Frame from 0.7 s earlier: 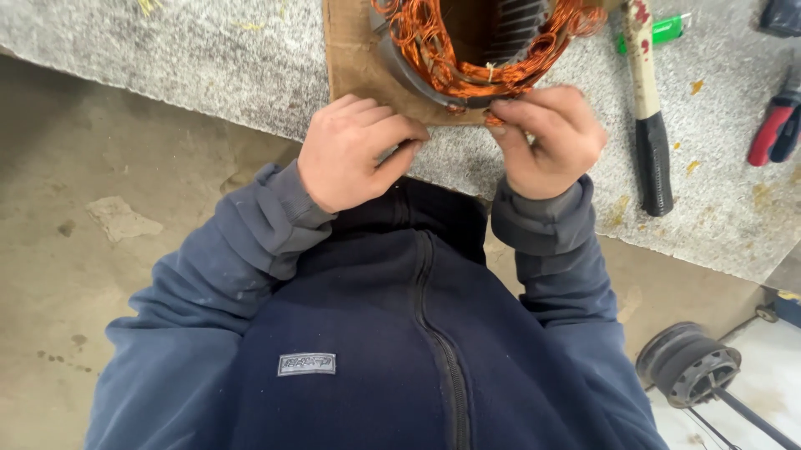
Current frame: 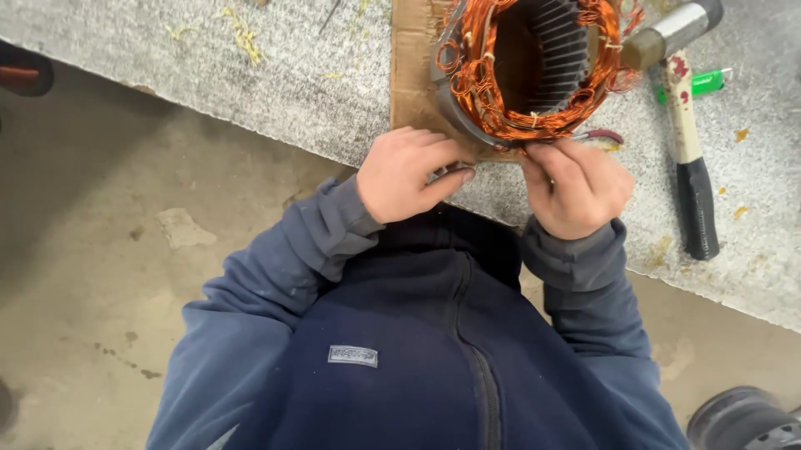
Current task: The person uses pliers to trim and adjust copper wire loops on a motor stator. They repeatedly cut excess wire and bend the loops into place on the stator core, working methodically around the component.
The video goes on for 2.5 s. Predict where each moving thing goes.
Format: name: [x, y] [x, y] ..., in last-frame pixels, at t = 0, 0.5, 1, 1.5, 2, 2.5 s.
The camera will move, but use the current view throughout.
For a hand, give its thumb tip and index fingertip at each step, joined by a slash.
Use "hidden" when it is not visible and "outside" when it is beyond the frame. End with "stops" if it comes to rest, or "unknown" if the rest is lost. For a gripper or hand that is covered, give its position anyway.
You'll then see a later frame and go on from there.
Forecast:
motor stator with copper windings: [532, 60] [532, 60] [559, 55] [561, 56] [567, 57] [573, 68]
left hand: [467, 179]/[466, 167] [452, 142]/[459, 129] [468, 116]/[502, 96] [491, 104]/[499, 88] [485, 100]/[492, 72] [478, 99]/[501, 77]
right hand: [526, 152]/[541, 145] [537, 175]/[565, 156] [503, 163]/[517, 137] [509, 148]/[522, 125] [516, 126]/[540, 109] [509, 150]/[523, 135]

